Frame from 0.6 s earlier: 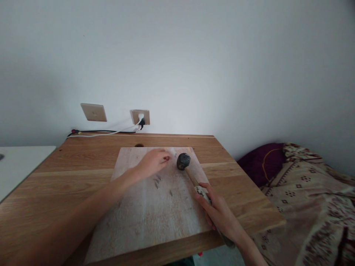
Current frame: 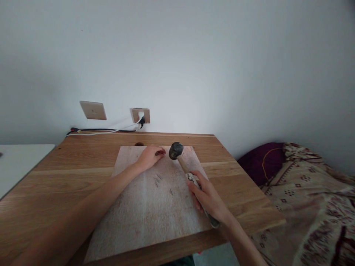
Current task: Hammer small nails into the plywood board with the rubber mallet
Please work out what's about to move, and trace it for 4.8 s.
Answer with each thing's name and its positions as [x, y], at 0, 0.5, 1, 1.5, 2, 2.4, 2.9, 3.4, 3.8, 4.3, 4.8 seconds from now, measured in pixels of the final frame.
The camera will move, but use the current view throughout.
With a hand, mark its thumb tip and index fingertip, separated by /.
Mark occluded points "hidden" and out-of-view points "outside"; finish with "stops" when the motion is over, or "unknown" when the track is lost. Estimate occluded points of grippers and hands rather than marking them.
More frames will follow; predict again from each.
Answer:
rubber mallet with black head: [190, 177] [182, 173] [197, 184] [189, 177] [178, 171] [175, 172] [180, 174] [187, 179] [182, 178] [169, 169] [169, 171]
small metal nail: [171, 192] [171, 192] [178, 194] [157, 151] [156, 153] [155, 153] hidden hidden hidden hidden hidden
small metal nail: hidden hidden hidden hidden hidden hidden hidden [154, 157] [150, 153] stops
left hand: [163, 155]/[165, 154] [160, 157]/[162, 153] [174, 193]/[174, 195] [154, 154]/[158, 152] [155, 155]/[158, 151] [153, 156]/[157, 147] [154, 167]/[157, 164] [153, 161]/[157, 162] [150, 155]/[152, 155] [148, 156]/[152, 149] [147, 157]/[152, 148]
right hand: [187, 181]/[185, 175] [178, 176]/[178, 172] [193, 187]/[191, 181] [186, 180]/[184, 176] [173, 175]/[172, 170] [172, 175]/[170, 170] [176, 178]/[175, 174] [183, 182]/[182, 177] [177, 181]/[177, 176] [164, 173]/[164, 168] [165, 175]/[165, 171]

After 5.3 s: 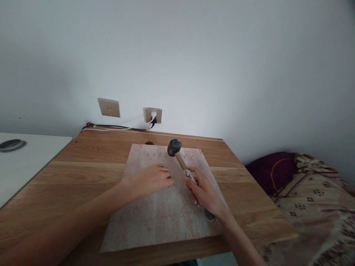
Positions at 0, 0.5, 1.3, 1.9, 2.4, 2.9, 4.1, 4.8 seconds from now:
rubber mallet with black head: [188, 174] [184, 174] [176, 170] [185, 172] [185, 173] [171, 171] [193, 193] [178, 182]
plywood board: [166, 191] [166, 191] [166, 191] [166, 191] [166, 191] [166, 191] [166, 191] [187, 191]
small metal nail: hidden hidden [173, 185] [173, 183] [149, 149] [147, 152] [174, 158] [174, 158]
left hand: [168, 182]/[171, 187] [154, 154]/[156, 154] [153, 154]/[157, 147] [166, 179]/[169, 181] [150, 151]/[153, 150] [148, 154]/[150, 151] [147, 155]/[148, 146] [155, 192]/[156, 181]
right hand: [184, 177]/[183, 172] [181, 177]/[179, 172] [172, 174]/[171, 168] [181, 175]/[180, 171] [181, 176]/[180, 173] [166, 175]/[166, 171] [189, 187]/[185, 193] [234, 209]/[231, 199]

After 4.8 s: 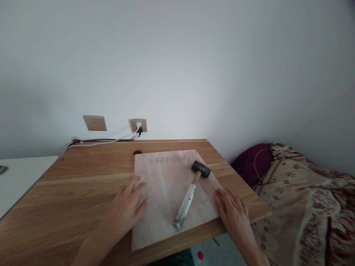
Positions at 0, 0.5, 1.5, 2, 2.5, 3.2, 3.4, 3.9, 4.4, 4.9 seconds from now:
plywood board: [175, 191] [201, 177] [152, 184] stops
left hand: [144, 197]/[146, 187] [179, 203]/[181, 193] [104, 205]/[113, 198] [131, 157]/[136, 158] [136, 157]/[138, 159] [141, 151]/[137, 156] [139, 147]/[135, 152] [141, 156]/[144, 156] [147, 151]/[146, 150] [151, 168]/[153, 169]
right hand: [217, 201]/[215, 192] [247, 198]/[246, 191] [199, 190]/[195, 186] [173, 153]/[171, 155] [167, 155]/[164, 156] [157, 155]/[153, 156] [154, 153]/[150, 154] [149, 152]/[144, 154] [148, 152]/[141, 151] [163, 161]/[159, 160]

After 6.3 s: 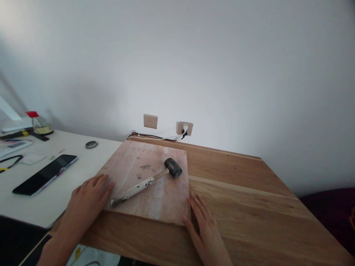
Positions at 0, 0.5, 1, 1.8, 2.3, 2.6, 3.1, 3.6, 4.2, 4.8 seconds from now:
rubber mallet with black head: [151, 180] [151, 180] [151, 180] [265, 230] [265, 228] [263, 229] [264, 229] [264, 228] [263, 202] [252, 194]
plywood board: [150, 176] [167, 180] [206, 194] [202, 197] stops
left hand: [109, 185]/[110, 179] [129, 192]/[129, 185] [174, 202]/[178, 199] [219, 193]/[220, 193] [226, 188]/[228, 193] [224, 179]/[228, 182] [223, 168]/[230, 169] [223, 168]/[227, 172] [225, 171]/[229, 166] [223, 170]/[229, 166]
right hand: [186, 217]/[184, 200] [211, 219]/[206, 208] [252, 229]/[245, 216] [263, 240]/[260, 217] [261, 240]/[262, 211] [258, 232]/[251, 216] [257, 229]/[249, 216] [257, 229]/[249, 216] [255, 200]/[257, 207] [245, 193]/[243, 195]

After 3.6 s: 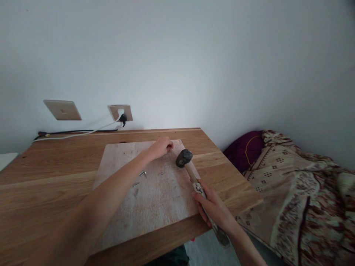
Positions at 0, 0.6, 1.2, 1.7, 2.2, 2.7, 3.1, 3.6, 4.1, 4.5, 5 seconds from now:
rubber mallet with black head: [197, 187] [194, 168] [189, 164] [190, 165] [194, 176] [195, 176] [186, 168] [182, 167] [185, 174] [182, 169] [175, 165]
left hand: [169, 148]/[173, 150] [171, 149]/[174, 144] [169, 150]/[174, 144] [163, 162]/[165, 159] [164, 159]/[167, 161] [164, 149]/[166, 149] [163, 149]/[167, 145] [148, 163]/[153, 162] [155, 149]/[159, 148] [156, 151]/[160, 149] [152, 156]/[155, 151]
right hand: [191, 192]/[190, 181] [188, 169]/[191, 174] [182, 165]/[183, 167] [184, 166]/[185, 168] [187, 178]/[189, 178] [188, 178]/[191, 180] [180, 170]/[181, 171] [175, 169]/[175, 169] [177, 176]/[179, 179] [174, 171]/[178, 175] [169, 167]/[170, 168]

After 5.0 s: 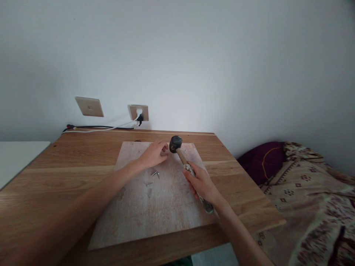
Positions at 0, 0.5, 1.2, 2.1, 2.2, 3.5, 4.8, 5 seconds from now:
rubber mallet with black head: [188, 168] [191, 175] [191, 173] [182, 169] [183, 169] [177, 167] stops
left hand: [165, 157]/[168, 152] [152, 176]/[155, 178] [163, 152]/[166, 152] [160, 159]/[162, 154] [157, 169]/[160, 165] [157, 152]/[160, 142] [162, 182]/[163, 183] [161, 175]/[165, 176]
right hand: [182, 170]/[183, 171] [185, 176]/[184, 177] [184, 174]/[186, 177] [176, 171]/[176, 172] [177, 171]/[177, 173] [170, 170]/[173, 172] stops

